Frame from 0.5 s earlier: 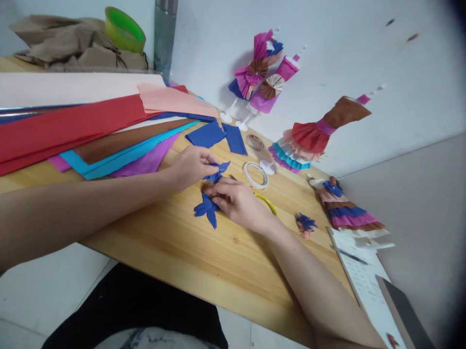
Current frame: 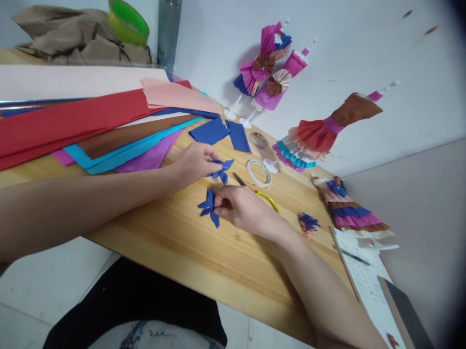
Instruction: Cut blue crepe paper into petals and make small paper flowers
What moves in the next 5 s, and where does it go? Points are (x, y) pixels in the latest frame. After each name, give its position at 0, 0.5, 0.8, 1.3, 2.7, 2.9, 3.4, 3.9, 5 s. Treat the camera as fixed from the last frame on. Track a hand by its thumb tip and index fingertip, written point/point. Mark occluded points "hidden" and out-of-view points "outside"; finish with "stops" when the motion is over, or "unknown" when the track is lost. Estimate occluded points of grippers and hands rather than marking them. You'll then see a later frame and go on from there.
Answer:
blue paper flower cutout: (222, 171) (222, 169) (223, 168) (223, 168) (219, 139) (218, 140) (222, 161) (224, 164) (222, 172)
blue paper flower cutout: (211, 205) (241, 192) (252, 181) (245, 180) (244, 171) (248, 193) (241, 176) (236, 177) (227, 178)
blue paper flower cutout: hidden (225, 183) (225, 183) (225, 183) (236, 152) (226, 174) (226, 174) hidden hidden
left hand: (223, 168)/(222, 164) (226, 167)/(223, 162) (226, 167)/(222, 161) (226, 167)/(221, 162) (220, 141)/(216, 135) (218, 141)/(215, 137) (223, 158)/(221, 154) (225, 162)/(222, 158) (227, 173)/(224, 169)
right hand: (218, 210)/(219, 212) (241, 197)/(245, 193) (256, 183)/(252, 178) (250, 184)/(240, 165) (244, 175)/(247, 172) (246, 189)/(250, 192) (247, 176)/(247, 178) (238, 180)/(243, 181) (229, 172)/(235, 174)

